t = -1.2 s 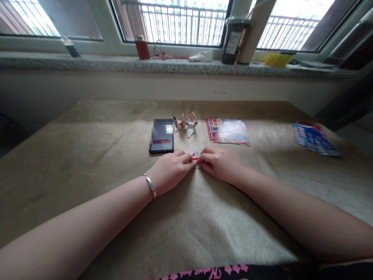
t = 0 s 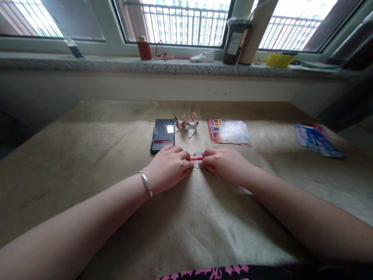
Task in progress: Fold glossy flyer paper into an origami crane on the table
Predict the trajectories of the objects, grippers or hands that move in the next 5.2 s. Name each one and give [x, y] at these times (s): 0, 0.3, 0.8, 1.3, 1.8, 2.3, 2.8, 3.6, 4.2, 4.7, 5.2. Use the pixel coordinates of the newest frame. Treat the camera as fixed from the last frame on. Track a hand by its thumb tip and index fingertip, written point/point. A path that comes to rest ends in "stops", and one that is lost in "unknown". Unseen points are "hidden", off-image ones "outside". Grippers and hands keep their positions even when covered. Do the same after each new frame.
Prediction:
left hand: [192, 167]/[190, 168] [190, 168]/[189, 169] [188, 168]/[188, 168] [187, 167]/[188, 168] [192, 173]/[198, 163] [190, 168]/[187, 168] [187, 167]/[185, 169] [190, 168]/[195, 163] [194, 171]/[197, 163] [188, 166]/[194, 165] [192, 166]/[187, 167]
right hand: [206, 164]/[203, 167] [204, 165]/[205, 169] [208, 165]/[207, 168] [210, 165]/[206, 168] [205, 168]/[199, 166] [210, 166]/[206, 168] [213, 165]/[208, 168] [210, 164]/[204, 168] [201, 166]/[199, 164] [200, 168]/[197, 167] [197, 169]/[196, 167]

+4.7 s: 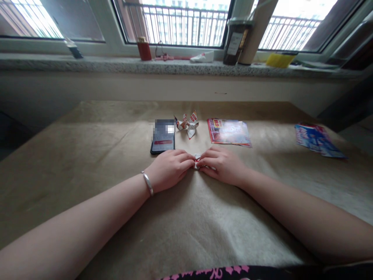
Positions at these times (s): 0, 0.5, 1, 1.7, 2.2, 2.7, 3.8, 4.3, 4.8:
right hand: [201, 169]/[198, 168] [198, 171]/[197, 168] [198, 170]/[200, 169] [198, 166]/[202, 166] [202, 164]/[205, 165] [201, 162]/[204, 164] [201, 163]/[204, 164] [203, 168]/[200, 169] [204, 166]/[204, 167]

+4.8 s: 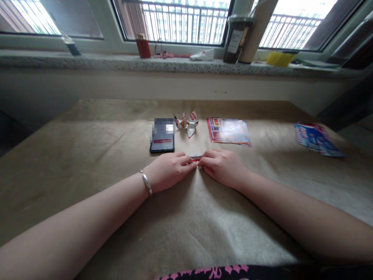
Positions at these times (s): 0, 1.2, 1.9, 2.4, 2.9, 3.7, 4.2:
left hand: [190, 169]/[196, 166] [190, 168]/[196, 165] [188, 168]/[193, 168] [188, 169]/[191, 170] [185, 169]/[190, 171] [189, 165]/[191, 165] [190, 167]/[193, 153]
right hand: [203, 164]/[203, 165] [203, 165]/[201, 166] [207, 165]/[207, 168] [210, 165]/[207, 169] [212, 165]/[208, 168] [202, 166]/[199, 156] [203, 167]/[199, 156]

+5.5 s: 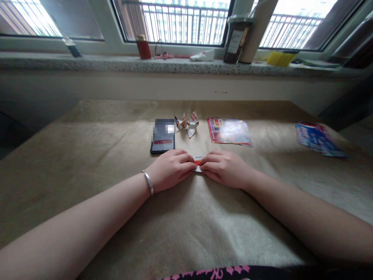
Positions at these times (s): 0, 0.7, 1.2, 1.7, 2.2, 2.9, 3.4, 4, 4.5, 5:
left hand: [194, 171]/[196, 169] [192, 169]/[196, 169] [192, 169]/[192, 169] [193, 169]/[194, 170] [192, 172]/[198, 170] [194, 170]/[198, 168] [195, 170]/[197, 168] [193, 170]/[195, 168] [192, 171]/[195, 169] [183, 171]/[189, 172]
right hand: [203, 171]/[202, 172] [203, 172]/[202, 172] [201, 171]/[203, 173] [202, 167]/[201, 170] [203, 165]/[204, 166] [202, 164]/[205, 165] [202, 165]/[203, 165] [206, 167]/[201, 168] [208, 167]/[206, 169] [211, 167]/[208, 171]

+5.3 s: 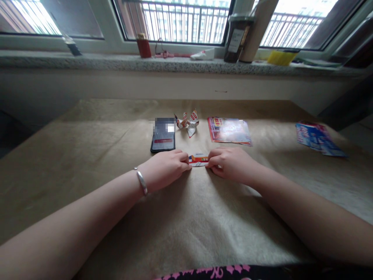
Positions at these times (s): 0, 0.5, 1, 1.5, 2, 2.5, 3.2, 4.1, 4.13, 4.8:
left hand: [184, 169]/[189, 171] [186, 169]/[188, 171] [191, 170]/[196, 166] [191, 171]/[200, 165] [191, 168]/[200, 165] [194, 167]/[198, 162] [192, 163]/[196, 161] [191, 164]/[190, 166] [191, 164]/[190, 165] [192, 164]/[187, 166]
right hand: [212, 166]/[210, 170] [214, 167]/[211, 169] [212, 164]/[208, 166] [208, 160]/[202, 162] [210, 157]/[200, 161] [206, 163]/[201, 163] [202, 167]/[199, 166] [200, 167]/[202, 167] [200, 167]/[202, 167] [198, 164]/[200, 165]

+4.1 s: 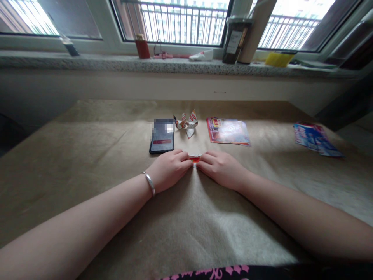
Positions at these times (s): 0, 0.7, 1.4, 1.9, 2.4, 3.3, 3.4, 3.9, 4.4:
left hand: [191, 166]/[190, 167] [191, 166]/[186, 167] [189, 168]/[198, 164] [192, 167]/[194, 165] [191, 167]/[195, 164] [188, 168]/[192, 167] [187, 167]/[191, 167] [186, 166]/[188, 169] [185, 167]/[186, 169]
right hand: [200, 169]/[201, 168] [197, 166]/[200, 166] [200, 161]/[202, 161] [200, 161]/[202, 160] [202, 163]/[200, 165] [203, 164]/[202, 165] [205, 163]/[204, 165] [208, 164]/[206, 166] [210, 164]/[206, 167]

